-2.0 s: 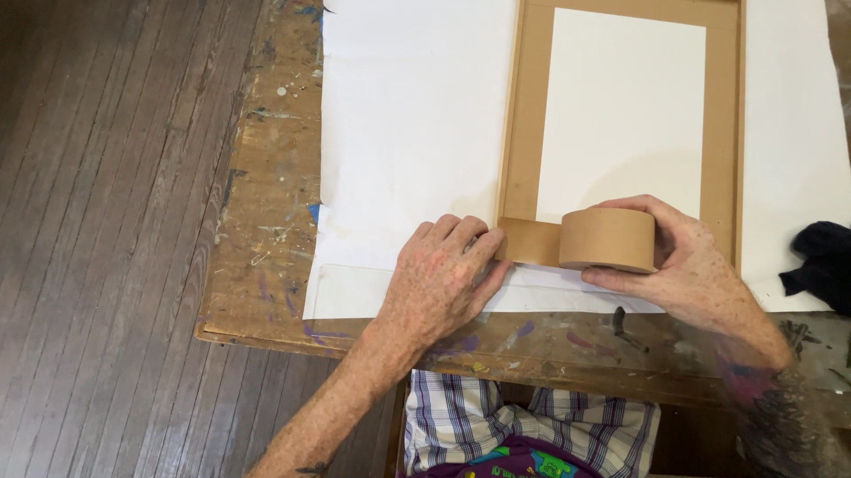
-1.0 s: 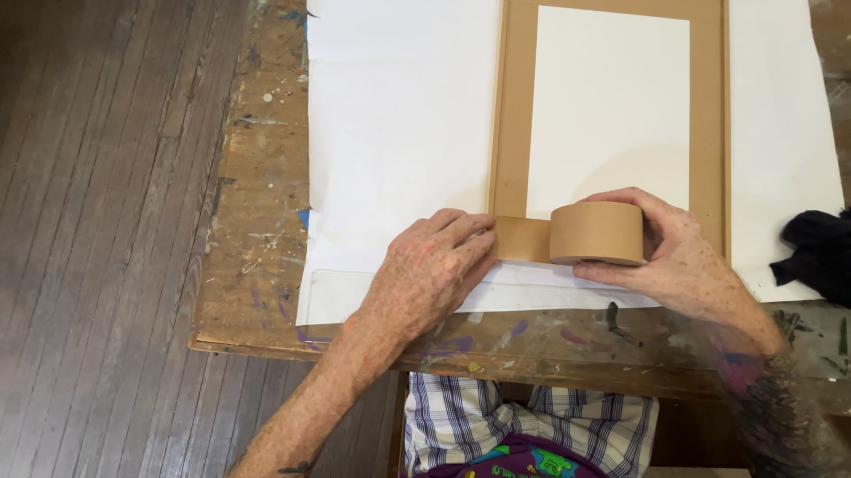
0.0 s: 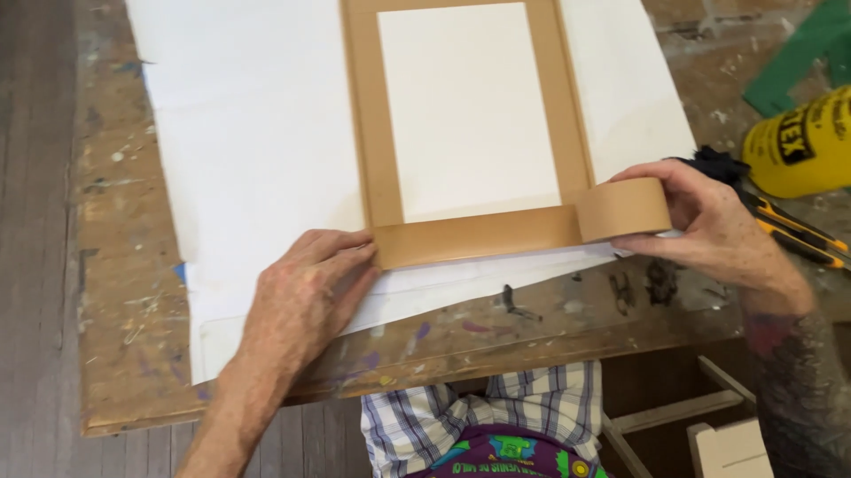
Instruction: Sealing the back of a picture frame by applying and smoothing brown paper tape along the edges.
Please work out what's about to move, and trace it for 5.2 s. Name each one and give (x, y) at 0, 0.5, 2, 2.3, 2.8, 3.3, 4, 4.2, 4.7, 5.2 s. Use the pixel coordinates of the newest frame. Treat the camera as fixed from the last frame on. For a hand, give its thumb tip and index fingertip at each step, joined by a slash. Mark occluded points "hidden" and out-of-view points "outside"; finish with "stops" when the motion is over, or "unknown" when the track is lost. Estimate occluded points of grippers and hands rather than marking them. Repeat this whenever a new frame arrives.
roll of brown paper tape: (622, 210) (674, 199) (669, 203) (657, 205) (662, 212) (747, 251) (796, 247) (798, 243) (767, 228) outside
strip of brown paper tape: (476, 236) (492, 233) (492, 235) (488, 235) (488, 236) (504, 241) (481, 165) (485, 192) (693, 390) (698, 339)
left hand: (378, 273)/(372, 249) (377, 271)/(378, 253) (378, 270)/(376, 251) (376, 270)/(376, 251) (374, 274)/(373, 253) (381, 239)/(356, 221) (579, 228)/(568, 199) (593, 234)/(599, 196) (695, 386)/(681, 317) (744, 308)/(725, 256)
right hand: (625, 251)/(618, 184) (653, 242)/(654, 175) (651, 239)/(652, 178) (644, 241)/(643, 181) (642, 241)/(636, 182) (661, 241)/(657, 174) (675, 228)/(700, 171) (681, 215)/(702, 159) (698, 193)/(678, 145) (733, 290)/(731, 242)

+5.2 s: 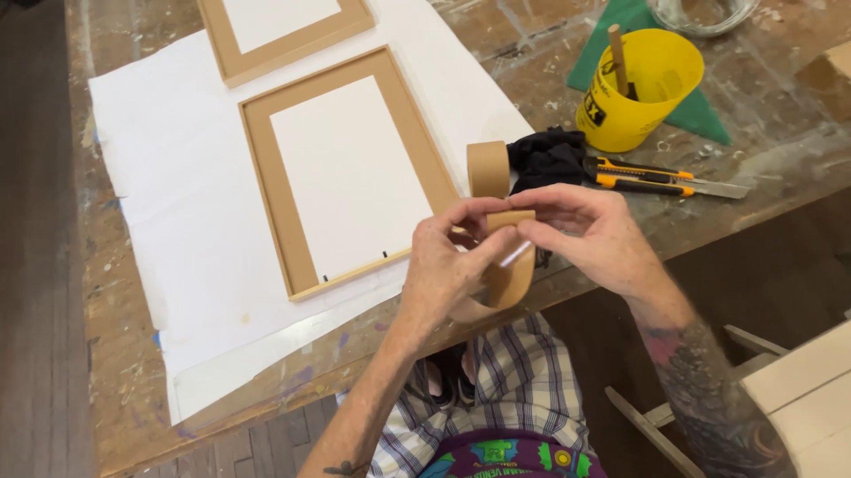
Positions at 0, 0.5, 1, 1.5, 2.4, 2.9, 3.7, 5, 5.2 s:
strip of brown paper tape: (508, 276) (512, 255) (511, 243) (523, 244) (529, 256) (524, 251) (521, 272) (507, 234) (515, 271)
left hand: (525, 242)/(508, 208) (517, 202)/(507, 191) (508, 191)/(503, 185) (525, 210)/(511, 195) (523, 200)/(520, 196) (519, 190)/(517, 196) (525, 211)/(524, 211) (520, 221)/(517, 219) (500, 223)/(501, 222)
right hand: (515, 230)/(511, 196) (519, 201)/(522, 180) (523, 205)/(524, 194) (535, 196)/(535, 186) (538, 197)/(541, 194) (530, 203)/(545, 183) (532, 199)/(531, 187) (532, 218)/(528, 213) (528, 222)/(525, 215)

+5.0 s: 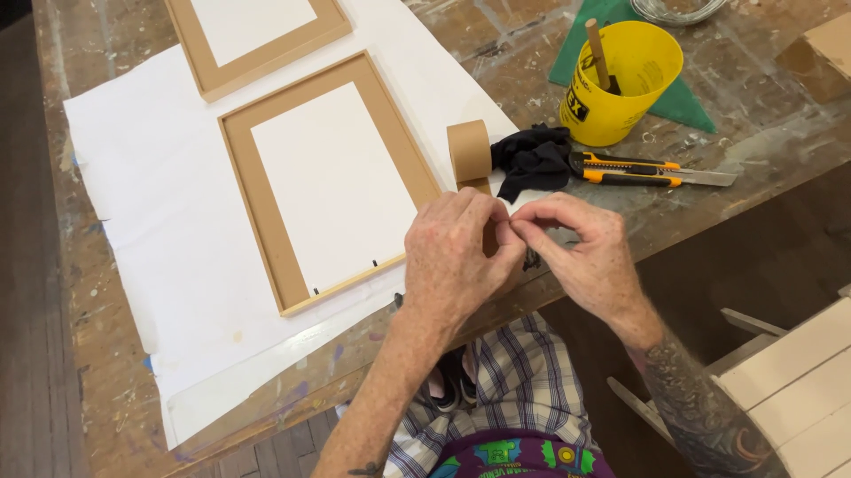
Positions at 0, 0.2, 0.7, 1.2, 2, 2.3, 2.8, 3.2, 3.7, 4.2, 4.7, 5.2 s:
strip of brown paper tape: (491, 240) (501, 277) (504, 286) (510, 266) (502, 271) (500, 267) (492, 257) (491, 257) (495, 256) (501, 270) stops
orange and black utility knife: (637, 170) (637, 170) (637, 170) (637, 170) (637, 170) (619, 167) (780, 207) (690, 156) (628, 152) (609, 146) (615, 150) (609, 158)
left hand: (504, 226)/(500, 224) (484, 229)/(485, 228) (503, 242)/(506, 234) (504, 234)/(504, 232) (506, 249)/(510, 240) (490, 241)/(494, 238) (482, 231)/(484, 222) (485, 229)/(486, 220) (494, 229)/(491, 214) (521, 239)/(512, 219) (523, 242)/(513, 224) (516, 246)/(506, 235)
right hand: (515, 223)/(511, 218) (511, 227)/(509, 220) (511, 231)/(510, 226) (536, 233)/(532, 214) (527, 236)/(530, 232) (648, 197)/(632, 146) (711, 197)/(717, 178) (626, 179)/(632, 173) (573, 167)/(575, 173) (562, 162)/(555, 162) stops

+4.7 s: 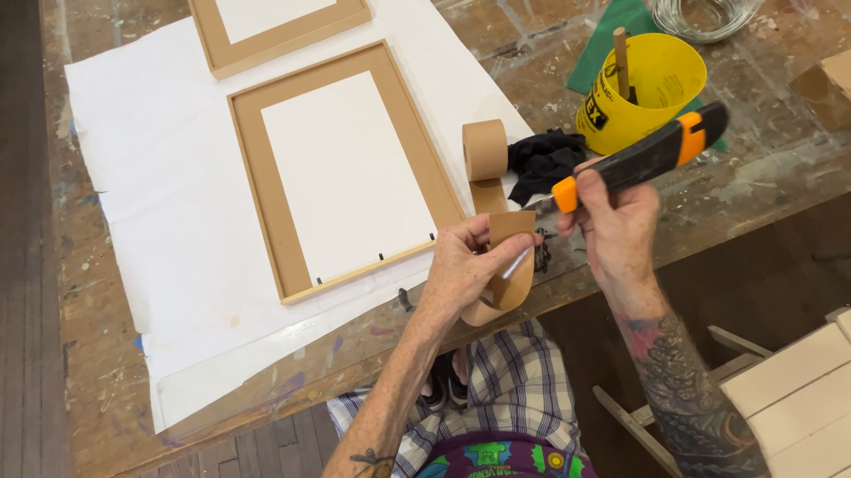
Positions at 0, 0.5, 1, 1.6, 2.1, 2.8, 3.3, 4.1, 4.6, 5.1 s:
roll of brown paper tape: (485, 149) (485, 149) (485, 149) (485, 149) (469, 153) (468, 111) stops
strip of brown paper tape: (512, 272) (514, 275) (507, 271) (443, 119) (372, 336) (400, 344) (424, 349) (357, 361) (368, 325) (442, 329)
orange and black utility knife: (634, 161) (628, 168) (700, 174) (661, 184) (668, 187) stops
left hand: (538, 246)/(527, 227) (528, 250)/(518, 238) (521, 230)/(527, 220) (419, 62)/(431, 47) (381, 286)/(387, 256) (376, 290)/(332, 270) (356, 300)/(370, 286) (265, 322)/(259, 307) (250, 388)/(252, 379) (380, 474)/(394, 471)
right hand: (583, 174)/(578, 172) (583, 174)/(572, 173) (708, 185)/(697, 166) (660, 195)/(647, 165) (488, 150)/(461, 109) (421, 177)/(412, 168) (399, 327)/(387, 288) (475, 350)/(465, 310) (391, 475)/(386, 356) (415, 271)/(389, 255)

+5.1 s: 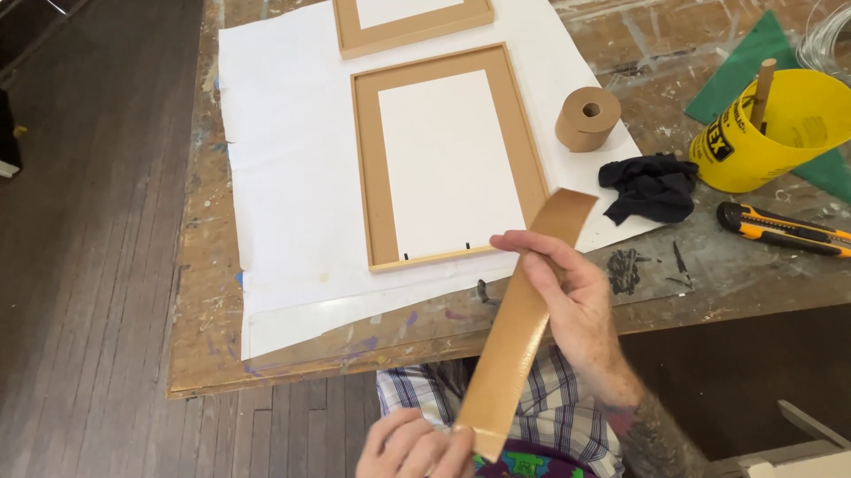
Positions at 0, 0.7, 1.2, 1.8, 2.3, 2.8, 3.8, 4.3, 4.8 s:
strip of brown paper tape: (519, 325) (498, 371) (545, 362) (536, 326) (481, 282) (502, 298) (450, 319) stops
black foam brush with wooden handle: (762, 96) (762, 96) (762, 96) (762, 96) (762, 96) (762, 96) (798, 108) (823, 105) (684, 186)
left hand: (454, 442)/(466, 443) (488, 294)/(495, 268) (453, 295)/(431, 264) (449, 278)/(451, 267) (365, 292)/(370, 278) (449, 288)/(458, 266) (772, 179)/(767, 85) (783, 173)/(766, 81) (755, 77)/outside
right hand: (529, 257)/(504, 238) (484, 321)/(486, 300) (518, 332)/(521, 311) (556, 366)/(564, 350) (584, 288)/(578, 276) (609, 277)/(607, 268) (795, 99)/(838, 114) (823, 92)/(844, 104) (827, 327)/(811, 324)

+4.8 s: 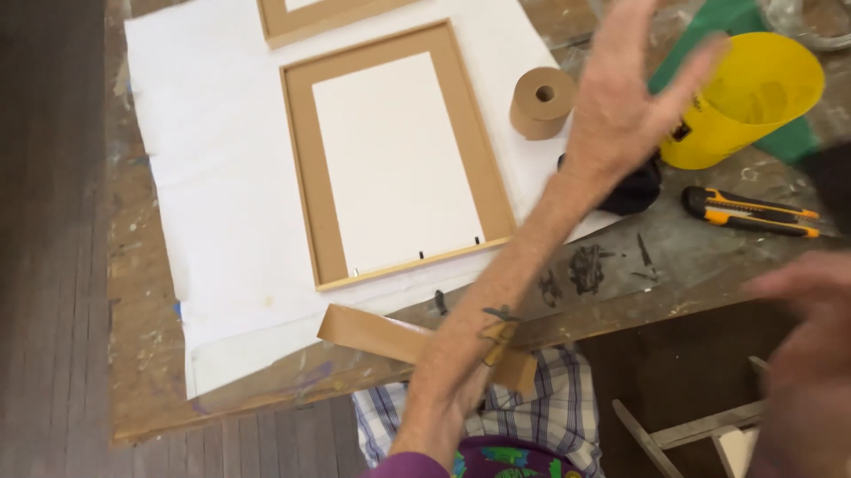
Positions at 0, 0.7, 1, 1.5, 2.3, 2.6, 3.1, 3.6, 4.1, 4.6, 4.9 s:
strip of brown paper tape: (410, 344) (408, 350) (419, 346) (426, 323) (438, 312) (443, 310) (442, 309) (442, 310) (435, 313) (382, 327) (427, 312)
black foam brush with wooden handle: (646, 180) (468, 299) (471, 299) (453, 339) (388, 328) (397, 328) (505, 301) (552, 307) (492, 313) (406, 328) (455, 306)
left hand: (715, 59)/outside (377, 217)/(368, 203) (367, 396)/(360, 362) (352, 369)/(351, 355) (349, 355)/(350, 344) (350, 354)/(349, 345) (349, 352)/(347, 343) (344, 353)/(345, 349) (341, 351)/(341, 348) (349, 352)/(347, 345) (353, 350)/(351, 342)
right hand: (794, 334)/(777, 332) (457, 350)/(468, 331) (464, 339)/(470, 321) (477, 333)/(461, 313) (395, 320)/(392, 315) (396, 325)/(396, 322) (508, 293)/(506, 289) (567, 283)/(559, 284) (497, 309)/(495, 301) (416, 321)/(413, 321) (457, 303)/(455, 307)

